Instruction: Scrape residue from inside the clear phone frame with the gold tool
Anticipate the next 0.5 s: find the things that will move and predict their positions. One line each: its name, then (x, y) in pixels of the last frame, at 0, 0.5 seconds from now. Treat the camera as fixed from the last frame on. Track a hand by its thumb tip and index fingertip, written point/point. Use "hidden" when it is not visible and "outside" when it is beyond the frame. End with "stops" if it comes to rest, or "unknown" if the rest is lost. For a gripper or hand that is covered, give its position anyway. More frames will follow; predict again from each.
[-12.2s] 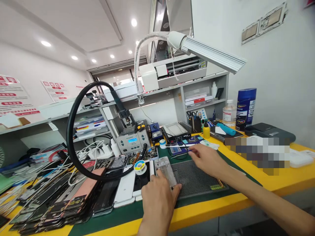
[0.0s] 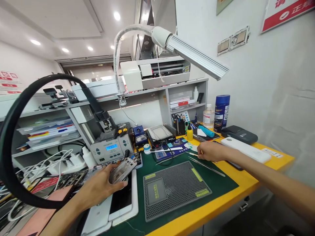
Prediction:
clear phone frame: (110, 185) (115, 178)
right hand: (197, 158)/(196, 154) (200, 173)/(199, 170)

